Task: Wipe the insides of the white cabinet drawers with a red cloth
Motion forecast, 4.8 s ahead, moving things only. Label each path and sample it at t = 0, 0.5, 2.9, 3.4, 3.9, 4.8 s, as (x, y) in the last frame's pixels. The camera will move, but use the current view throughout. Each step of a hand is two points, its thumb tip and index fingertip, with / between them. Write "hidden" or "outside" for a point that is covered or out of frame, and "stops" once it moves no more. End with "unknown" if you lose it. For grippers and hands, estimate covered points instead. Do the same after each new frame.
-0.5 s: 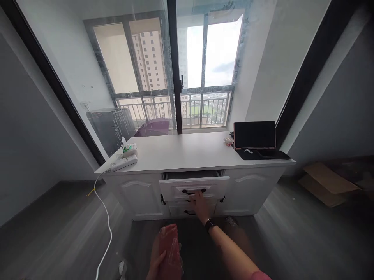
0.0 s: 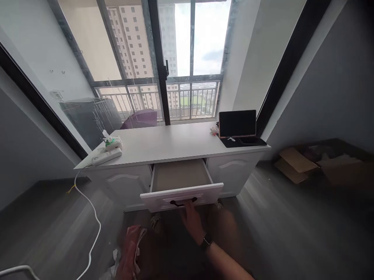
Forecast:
red cloth: (164, 226) (174, 216) hidden hidden (171, 187) (137, 219)
white drawer with black handle: (182, 191) (182, 193) (185, 195) (184, 198) stops
right hand: (182, 209)/(180, 202) (184, 221)/(180, 209) (185, 220)/(180, 212) (183, 222)/(179, 216) (185, 220)/(180, 213) (220, 194)/(216, 188)

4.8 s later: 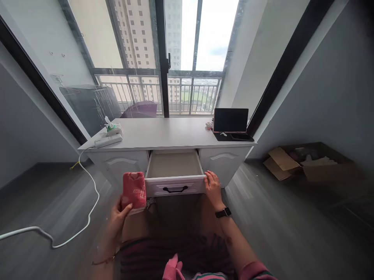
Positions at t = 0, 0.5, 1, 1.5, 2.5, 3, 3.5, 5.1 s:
red cloth: (134, 191) (139, 196) (173, 181) (198, 188) (160, 186) (181, 183) (150, 190) (145, 221)
white drawer with black handle: (175, 179) (174, 179) (175, 173) (174, 177) (174, 178) (173, 175) (174, 177) (174, 158)
left hand: (132, 199)/(127, 191) (145, 200)/(136, 196) (180, 189)/(177, 181) (196, 195)/(201, 191) (166, 192)/(167, 184) (181, 190)/(183, 187) (155, 198)/(153, 190) (142, 220)/(147, 219)
right hand: (206, 177)/(204, 172) (207, 176)/(203, 175) (206, 176)/(202, 175) (209, 174)/(203, 175) (207, 174)/(204, 176) (207, 174)/(204, 176) (190, 188)/(188, 182) (173, 175)/(173, 170)

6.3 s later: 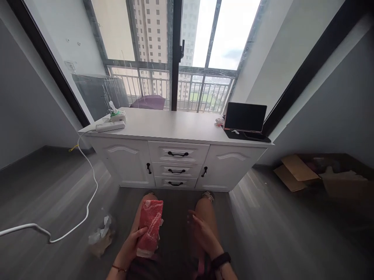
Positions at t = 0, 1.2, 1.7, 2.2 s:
red cloth: (150, 227) hidden hidden (124, 227)
white drawer with black handle: (176, 170) (177, 169) (177, 175) (175, 187)
right hand: (193, 216)/(189, 212) (178, 177)/(176, 172) (177, 187)/(175, 180) (178, 208)/(174, 199)

